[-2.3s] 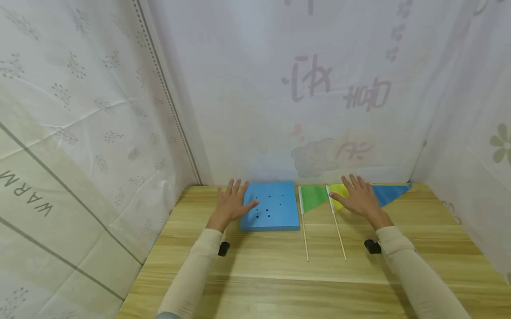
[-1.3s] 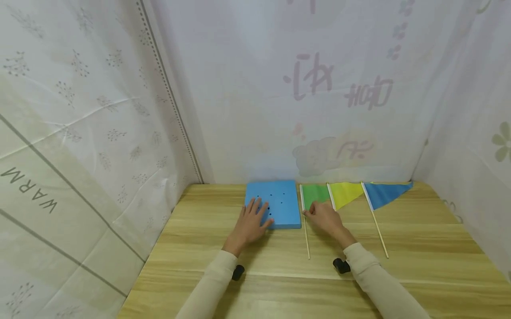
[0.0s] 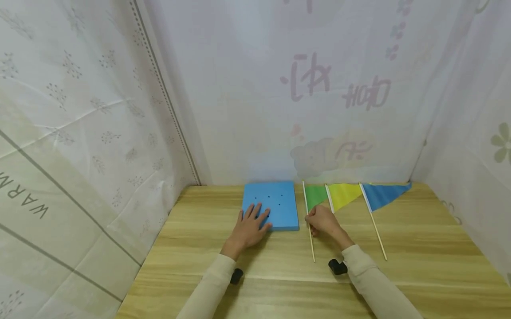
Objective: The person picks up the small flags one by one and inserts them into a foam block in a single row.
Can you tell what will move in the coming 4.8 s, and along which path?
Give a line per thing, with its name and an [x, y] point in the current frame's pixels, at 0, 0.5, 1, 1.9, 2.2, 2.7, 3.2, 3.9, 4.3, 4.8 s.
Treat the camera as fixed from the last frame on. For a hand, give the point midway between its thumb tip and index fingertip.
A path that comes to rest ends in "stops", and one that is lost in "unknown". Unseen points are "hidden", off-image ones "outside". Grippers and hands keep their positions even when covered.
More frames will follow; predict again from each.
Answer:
green pennant flag on a stick: [310, 204] [309, 194] [306, 183] [291, 162] [283, 157] [268, 154] [255, 156] [252, 159] stops
right hand: [303, 223] [302, 213] [300, 205] [284, 184] [277, 178] [262, 172] [248, 171] [245, 174] [243, 178] [251, 175]

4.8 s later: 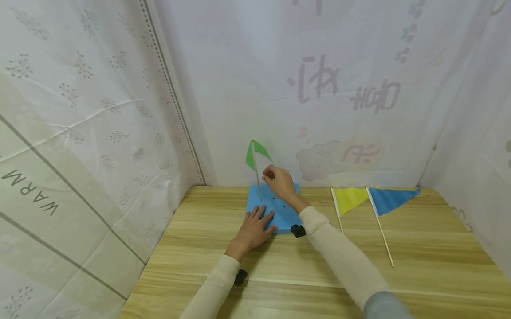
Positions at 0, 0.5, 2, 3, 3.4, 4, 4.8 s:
yellow pennant flag on a stick: [341, 206] [341, 206] [340, 206] [339, 193] [336, 184] [332, 176] [323, 166]
right hand: [256, 177] [290, 185] [338, 229] [334, 215] [330, 208] [324, 198] [316, 188]

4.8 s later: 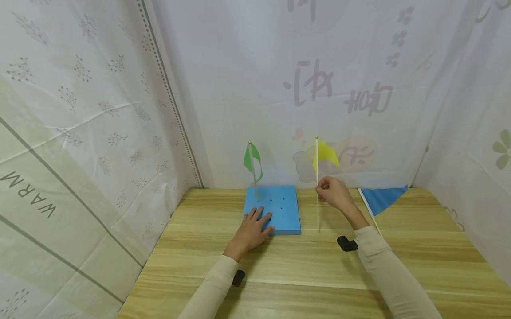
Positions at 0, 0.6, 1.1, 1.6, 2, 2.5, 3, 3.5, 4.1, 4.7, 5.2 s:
yellow pennant flag on a stick: [319, 167] [310, 162] [301, 159] [291, 155] [287, 153] [278, 152] [273, 154] [270, 157] stops
right hand: [312, 188] [303, 184] [294, 180] [284, 177] [279, 174] [270, 171] [265, 172] [262, 175] [261, 180] [272, 181] [299, 183]

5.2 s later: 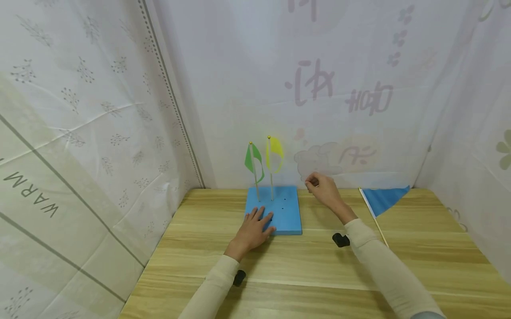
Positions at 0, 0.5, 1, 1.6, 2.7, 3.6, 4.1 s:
blue pennant flag on a stick: [378, 207] [378, 207] [378, 207] [379, 207] [375, 204] [366, 185] [362, 175]
right hand: [300, 183] [333, 190] [366, 209] [376, 226] [371, 223] [358, 206] [352, 199]

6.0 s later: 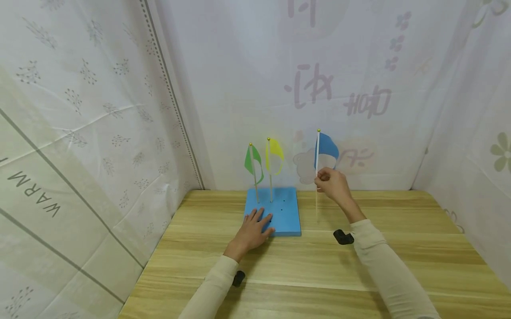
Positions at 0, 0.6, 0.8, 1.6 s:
blue pennant flag on a stick: [319, 158] [305, 156] [299, 156] [290, 158]
right hand: [311, 179] [295, 178] [289, 176] [279, 173]

